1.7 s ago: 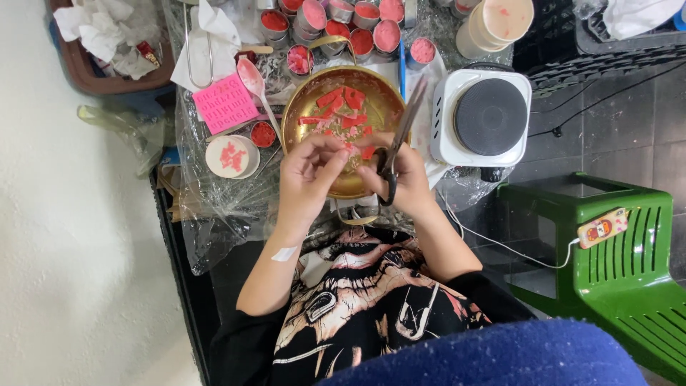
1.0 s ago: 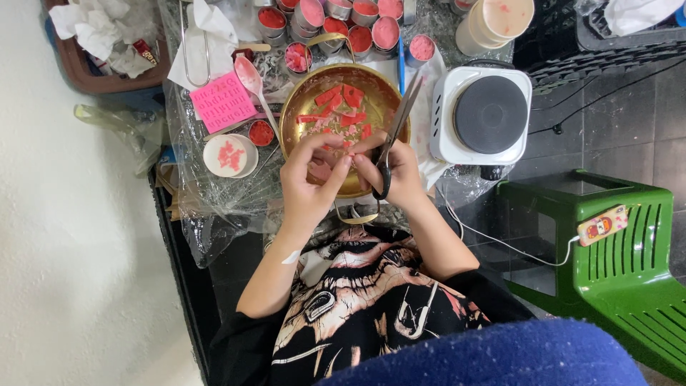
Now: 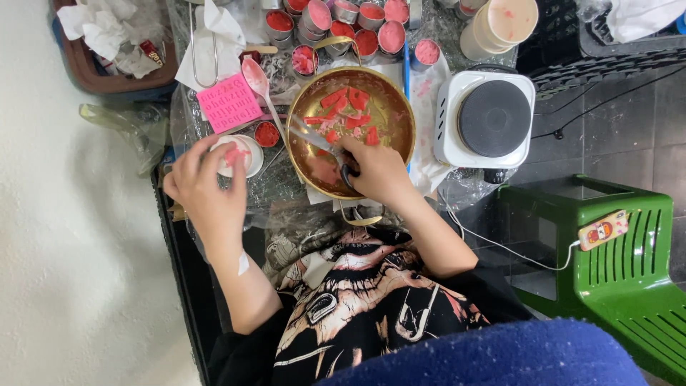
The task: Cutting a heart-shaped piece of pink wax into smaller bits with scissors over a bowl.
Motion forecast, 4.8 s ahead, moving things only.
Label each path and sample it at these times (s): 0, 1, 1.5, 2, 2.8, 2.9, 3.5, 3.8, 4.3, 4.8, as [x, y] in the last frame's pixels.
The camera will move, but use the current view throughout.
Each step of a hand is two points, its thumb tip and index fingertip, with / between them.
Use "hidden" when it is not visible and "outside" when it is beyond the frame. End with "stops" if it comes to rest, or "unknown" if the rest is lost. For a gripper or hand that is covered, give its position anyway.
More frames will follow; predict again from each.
black-handled scissors: [333, 151] [406, 126] [408, 129] [360, 183] [361, 176] [361, 176] [363, 182] [363, 183] [365, 189] [363, 192]
flat pink embossed wax piece: [324, 170] [348, 154] [348, 159] [333, 141] [340, 148] [339, 149] [333, 154] [330, 154] [319, 153] [310, 146]
left hand: [242, 158]/[234, 150] [330, 162]/[332, 157] [336, 168]/[337, 149] [327, 148]/[327, 137] [338, 156]/[337, 142] [337, 155]/[336, 142] [330, 152]/[333, 145] [328, 150]/[332, 146] [323, 144]/[326, 145] [311, 140]/[315, 141]
right hand: [350, 172]/[343, 147] [361, 152]/[380, 136] [363, 154]/[384, 140] [361, 221]/[354, 198] [365, 217]/[355, 198] [364, 218]/[357, 198] [362, 222]/[364, 202] [362, 223]/[365, 203] [369, 228]/[371, 210] [369, 234]/[375, 217]

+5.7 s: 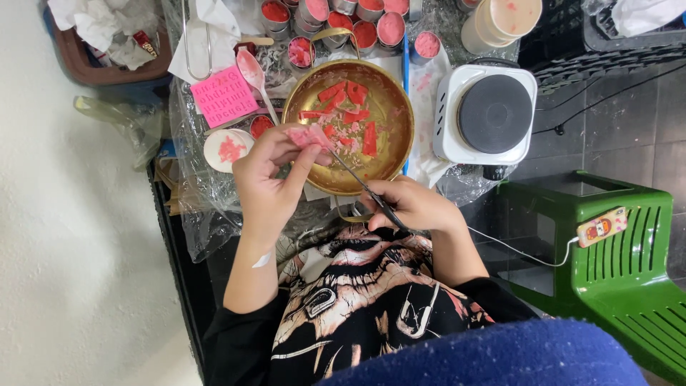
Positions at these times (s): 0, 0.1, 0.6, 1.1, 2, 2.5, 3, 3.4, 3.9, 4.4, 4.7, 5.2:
black-handled scissors: [366, 188] [367, 187] [379, 191] [381, 189] [377, 191] [375, 185] [370, 184] [320, 191] [275, 183] [286, 191] [318, 195] [347, 194]
flat pink embossed wax piece: [311, 137] [313, 137] [334, 142] [348, 139] [315, 121] [324, 127] [317, 131] [239, 149] [196, 149] [198, 150] [237, 145] [294, 147]
left hand: [313, 145]/[304, 129] [313, 144]/[306, 128] [329, 140]/[332, 130] [348, 143]/[348, 130] [313, 125]/[305, 113] [325, 135]/[316, 121] [318, 140]/[309, 125] [247, 153]/[245, 153] [202, 149]/[198, 148] [194, 153]/[191, 151] [239, 150]/[236, 146] [293, 153]/[293, 144]
right hand: [369, 229]/[378, 210] [371, 228]/[378, 210] [383, 228]/[389, 209] [390, 228]/[396, 212] [370, 226]/[379, 203] [365, 220]/[378, 199] [360, 219]/[374, 200] [319, 222]/[333, 203] [268, 211]/[302, 204] [281, 220]/[305, 208] [322, 230]/[337, 220] [352, 230]/[360, 221]

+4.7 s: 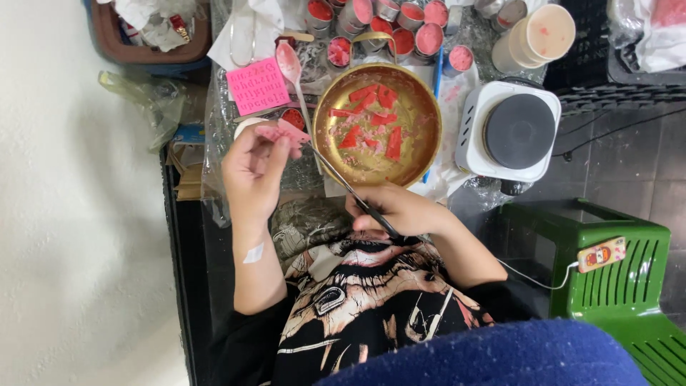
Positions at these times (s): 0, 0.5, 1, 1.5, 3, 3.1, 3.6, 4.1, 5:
black-handled scissors: [352, 193] [379, 196] [382, 199] [383, 202] [393, 202] [394, 201] [396, 204] [398, 205] [403, 205]
flat pink embossed wax piece: [285, 133] [339, 143] [344, 148] [346, 152] [356, 153] [359, 154] [370, 152] [377, 152] [381, 153]
left hand: [286, 138]/[284, 134] [338, 148]/[339, 140] [341, 153]/[341, 143] [344, 157]/[347, 146] [349, 154]/[354, 144] [350, 152]/[352, 144] [365, 150]/[370, 145] [368, 150]/[376, 142] [375, 150]/[383, 138]
right hand: [353, 228]/[365, 220] [381, 232]/[387, 225] [380, 234]/[394, 227] [386, 239]/[393, 227] [397, 241]/[404, 227] [398, 241]/[405, 228] [404, 244]/[408, 229] [404, 240]/[408, 229] [422, 247]/[414, 232]

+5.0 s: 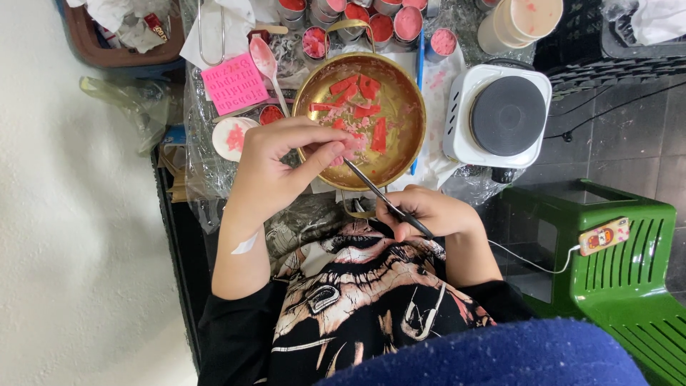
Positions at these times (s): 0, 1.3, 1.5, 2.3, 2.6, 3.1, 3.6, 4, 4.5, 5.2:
black-handled scissors: [384, 198] [409, 188] [405, 178] [401, 182] [394, 178] [391, 178] [371, 181] [378, 176] [378, 172] [384, 179]
flat pink embossed wax piece: [347, 148] [363, 159] [363, 139] [349, 118] [338, 116] [336, 117] [315, 119] [324, 117] [321, 124] [325, 131]
left hand: [340, 146]/[348, 132] [361, 156]/[369, 132] [355, 169]/[336, 112] [338, 152]/[342, 124] [330, 143]/[331, 124] [326, 145]/[327, 121] [307, 146]/[300, 124] [313, 140]/[307, 112] [300, 143]/[297, 118] [300, 132]/[295, 111]
right hand: [403, 241]/[398, 224] [419, 220]/[430, 207] [414, 213]/[426, 201] [409, 221]/[414, 201] [400, 217]/[408, 196] [396, 214]/[406, 197] [369, 216]/[382, 199] [370, 209]/[380, 187] [368, 202]/[375, 171] [376, 206]/[383, 178]

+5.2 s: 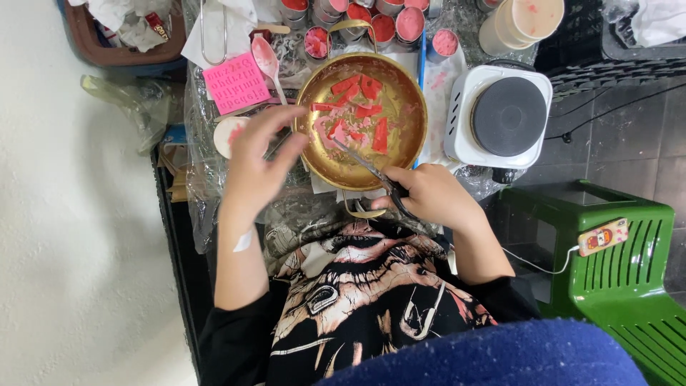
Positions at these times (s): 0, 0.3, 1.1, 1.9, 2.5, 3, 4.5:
black-handled scissors: [384, 179] [383, 180] [386, 135] [397, 160] [371, 187] [369, 187] [372, 194]
flat pink embossed wax piece: [325, 132] [339, 150] [348, 145] [331, 109] [344, 110] [350, 116] [347, 122]
left hand: [300, 133]/[295, 112] [332, 139]/[330, 133] [336, 140]/[337, 134] [321, 128]/[323, 129] [333, 131]/[335, 130] [338, 134]/[337, 140] [334, 138]/[335, 140]
right hand: [376, 206]/[383, 178] [387, 200]/[384, 175] [361, 154]/[359, 151] [391, 195]/[373, 173] [357, 224]/[368, 211] [357, 221]/[370, 210] [365, 230]/[375, 215]

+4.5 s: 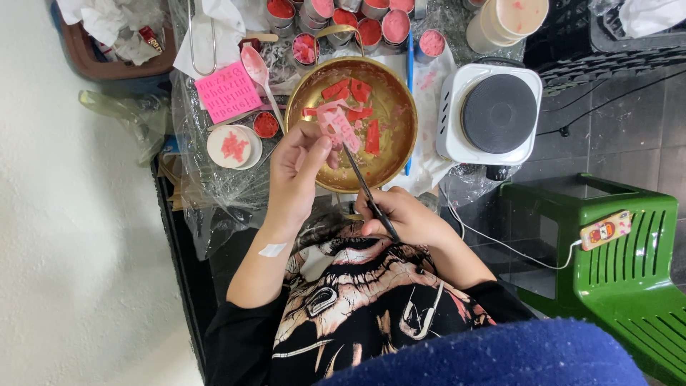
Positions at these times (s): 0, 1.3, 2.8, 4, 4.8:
black-handled scissors: [368, 195] [372, 195] [378, 202] [379, 199] [384, 204]
flat pink embossed wax piece: [339, 125] [343, 134] [353, 161] [360, 146] [361, 159]
left hand: [327, 141]/[328, 143] [330, 150]/[329, 147] [343, 153]/[344, 150] [339, 153]/[345, 142] [340, 158]/[352, 151]
right hand: [361, 232]/[372, 216] [368, 233]/[378, 219] [378, 236]/[389, 221] [380, 237]/[383, 221] [387, 238]/[394, 223]

